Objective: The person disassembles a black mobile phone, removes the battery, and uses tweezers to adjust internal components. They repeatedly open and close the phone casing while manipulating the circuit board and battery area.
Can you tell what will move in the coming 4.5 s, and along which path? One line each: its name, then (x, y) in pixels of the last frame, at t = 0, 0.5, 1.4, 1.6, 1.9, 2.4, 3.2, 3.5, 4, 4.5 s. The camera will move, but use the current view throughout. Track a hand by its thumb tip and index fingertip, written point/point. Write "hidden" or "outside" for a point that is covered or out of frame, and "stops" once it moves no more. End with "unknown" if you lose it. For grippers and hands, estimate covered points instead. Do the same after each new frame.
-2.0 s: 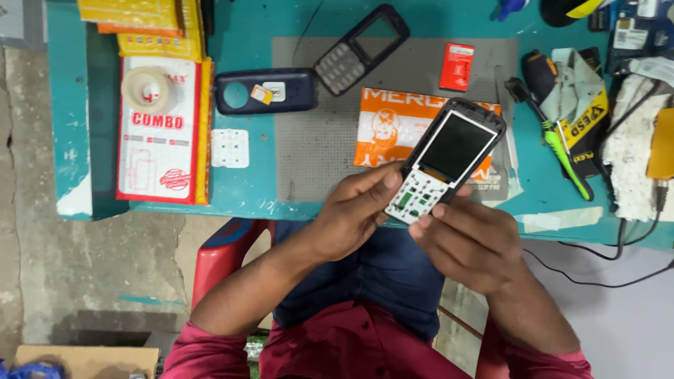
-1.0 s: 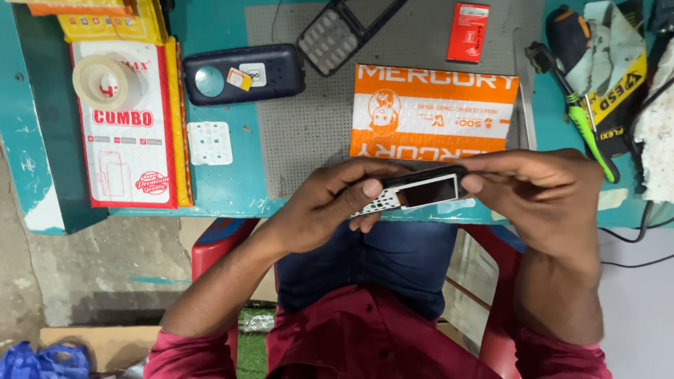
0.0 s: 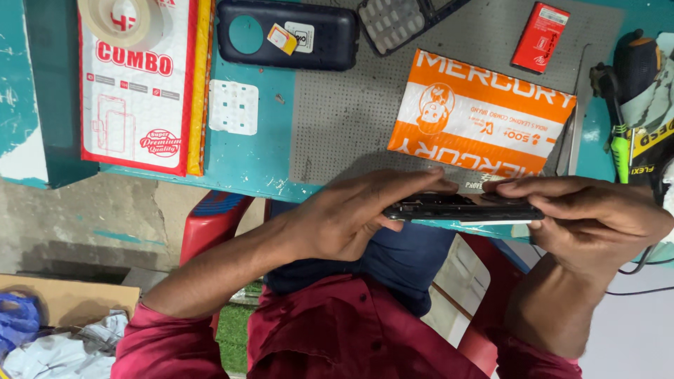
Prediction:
opened black phone body with screen and circuit board: (463, 210) (452, 211) (449, 202) (440, 206) (442, 207) (436, 209) (439, 213) (437, 219) (437, 208) (435, 214)
left hand: (389, 213)/(432, 169) (418, 238)/(424, 180) (416, 217)/(428, 189) (425, 222)/(434, 190) (421, 206)/(432, 179) (411, 203)/(427, 174) (414, 220)/(432, 187) (417, 234)/(432, 198) (422, 234)/(428, 188) (419, 236)/(427, 192)
right hand: (531, 214)/(534, 193) (521, 217)/(525, 198) (476, 221)/(488, 181) (439, 225)/(462, 190) (451, 210)/(479, 183) (460, 197)/(473, 187) (459, 210)/(472, 195) (454, 221)/(467, 197) (453, 204)/(464, 187) (450, 214)/(464, 189)

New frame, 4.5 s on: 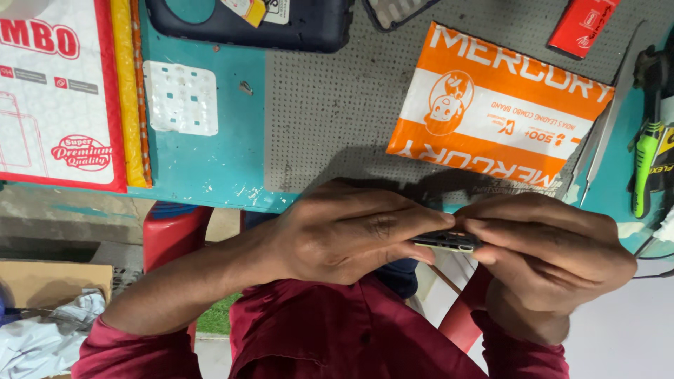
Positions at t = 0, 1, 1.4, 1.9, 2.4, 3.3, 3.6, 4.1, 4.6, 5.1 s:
opened black phone body with screen and circuit board: (447, 241) (439, 235) (443, 236) (438, 234) (439, 231) (512, 183) (508, 205) (506, 226) (504, 217) (507, 239)
left hand: (423, 261)/(441, 218) (416, 231)/(439, 190) (427, 230)/(449, 191) (423, 227)/(447, 190) (422, 228)/(446, 190) (490, 203)/(543, 142) (488, 229)/(530, 178) (468, 262)/(514, 217) (457, 248)/(497, 205) (480, 257)/(508, 237)
right hand: (465, 242)/(485, 211) (473, 228)/(491, 197) (483, 212)/(496, 193) (473, 214)/(493, 196) (476, 212)/(495, 195) (526, 178)/(539, 152) (510, 219)/(532, 182) (539, 210)/(546, 211) (525, 217)/(553, 219) (550, 247)/(556, 232)

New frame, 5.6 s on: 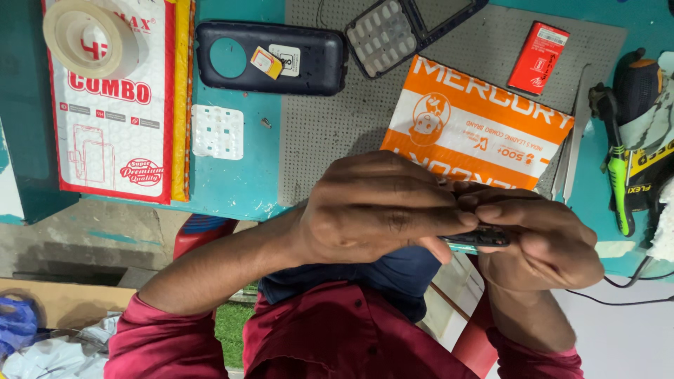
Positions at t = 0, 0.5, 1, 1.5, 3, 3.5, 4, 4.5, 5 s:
opened black phone body with screen and circuit board: (476, 236) (474, 227) (477, 230) (470, 224) (474, 217) (479, 241) (480, 237) (480, 234) (481, 227)
left hand: (444, 259)/(463, 228) (433, 221)/(454, 198) (438, 249)/(456, 226) (431, 276)/(451, 258) (439, 228)/(458, 195) (437, 266)/(457, 245) (429, 268)/(450, 255) (435, 272)/(453, 253) (442, 260)/(460, 222)
right hand: (504, 235)/(517, 231) (471, 245)/(494, 249) (484, 253)/(499, 252) (454, 245)/(490, 277) (470, 223)/(512, 237) (464, 246)/(501, 268) (461, 238)/(499, 270) (469, 244)/(505, 267) (488, 230)/(536, 252)

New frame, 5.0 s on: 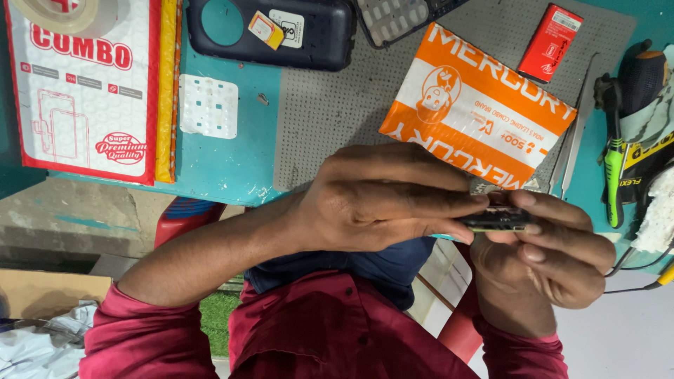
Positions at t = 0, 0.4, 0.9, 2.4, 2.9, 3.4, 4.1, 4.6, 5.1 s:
opened black phone body with screen and circuit board: (493, 217) (477, 212) (463, 198) (486, 145) (471, 203) (454, 196) (440, 178) (433, 197) (423, 209)
left hand: (455, 250)/(481, 210) (459, 220)/(475, 183) (457, 199)/(461, 171) (439, 177)/(440, 140) (455, 242)/(472, 214) (449, 232)/(470, 198) (427, 219)/(458, 183) (428, 239)/(462, 191) (433, 244)/(468, 193)
right hand: (496, 221)/(543, 244) (487, 215)/(540, 231) (497, 181)/(493, 173) (581, 157)/(581, 135) (550, 177)/(557, 157) (504, 210)/(545, 188) (453, 266)/(461, 273) (458, 283)/(444, 264) (646, 154)/(669, 141)

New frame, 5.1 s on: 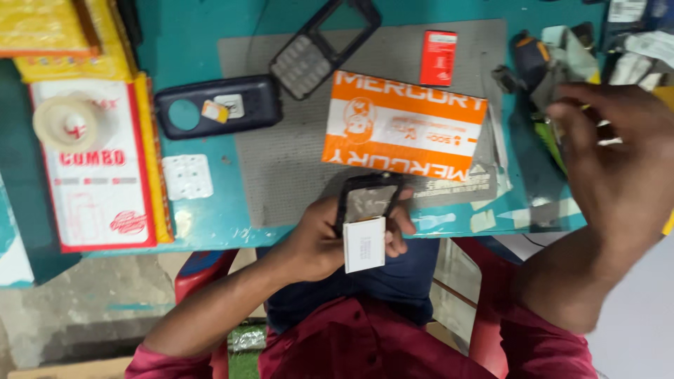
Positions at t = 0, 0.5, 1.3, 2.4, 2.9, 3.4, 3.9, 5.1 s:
opened black phone body with screen and circuit board: (366, 216) (374, 213) (378, 214) (372, 211) (368, 201) (369, 203) (374, 204) (375, 206)
metal tweezers: (496, 137) (526, 142) (478, 195) (502, 223) (528, 183) (567, 219) (600, 220) (607, 205)
left hand: (381, 243)/(402, 193) (387, 240)/(406, 191) (394, 239)/(404, 195) (386, 233)/(402, 190) (388, 224)/(396, 196) (380, 215)/(391, 178) (384, 212)/(389, 170) (393, 221)/(405, 184)
right hand: (551, 116)/(563, 101) (542, 131)/(532, 131) (487, 190)/(523, 188) (457, 197)/(480, 189) (468, 168)/(489, 160) (475, 181)/(500, 175) (479, 187)/(503, 175) (495, 173)/(515, 158)

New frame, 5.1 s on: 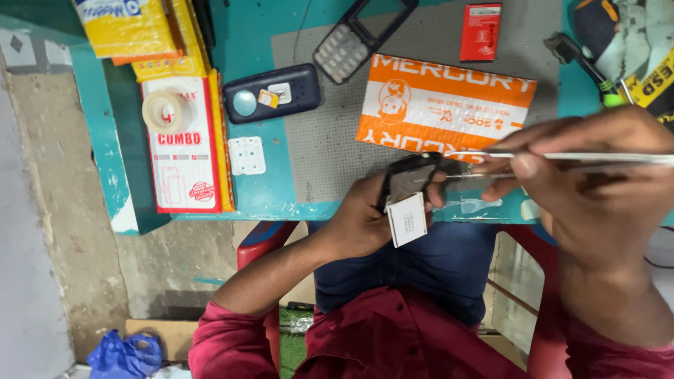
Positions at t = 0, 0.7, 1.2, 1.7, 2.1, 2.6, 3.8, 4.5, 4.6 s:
opened black phone body with screen and circuit board: (408, 195) (414, 198) (416, 200) (419, 197) (422, 195) (418, 194) (403, 202) (393, 196) (392, 199)
metal tweezers: (574, 159) (515, 228) (543, 170) (555, 140) (553, 124) (529, 159) (611, 100) (606, 95) (610, 92)
left hand: (425, 211)/(439, 174) (416, 213)/(432, 176) (418, 212)/(438, 177) (422, 215)/(446, 178) (424, 214)/(447, 169) (423, 226)/(436, 164) (416, 236)/(439, 186) (409, 237)/(418, 208) (410, 238)/(414, 216)
right hand: (518, 156)/(541, 140) (455, 202)/(465, 187) (491, 165)/(507, 155) (504, 147)/(507, 137) (501, 142)/(502, 133) (506, 158)/(508, 149) (552, 118)/(530, 109) (567, 116)/(625, 110) (572, 113)/(630, 105)

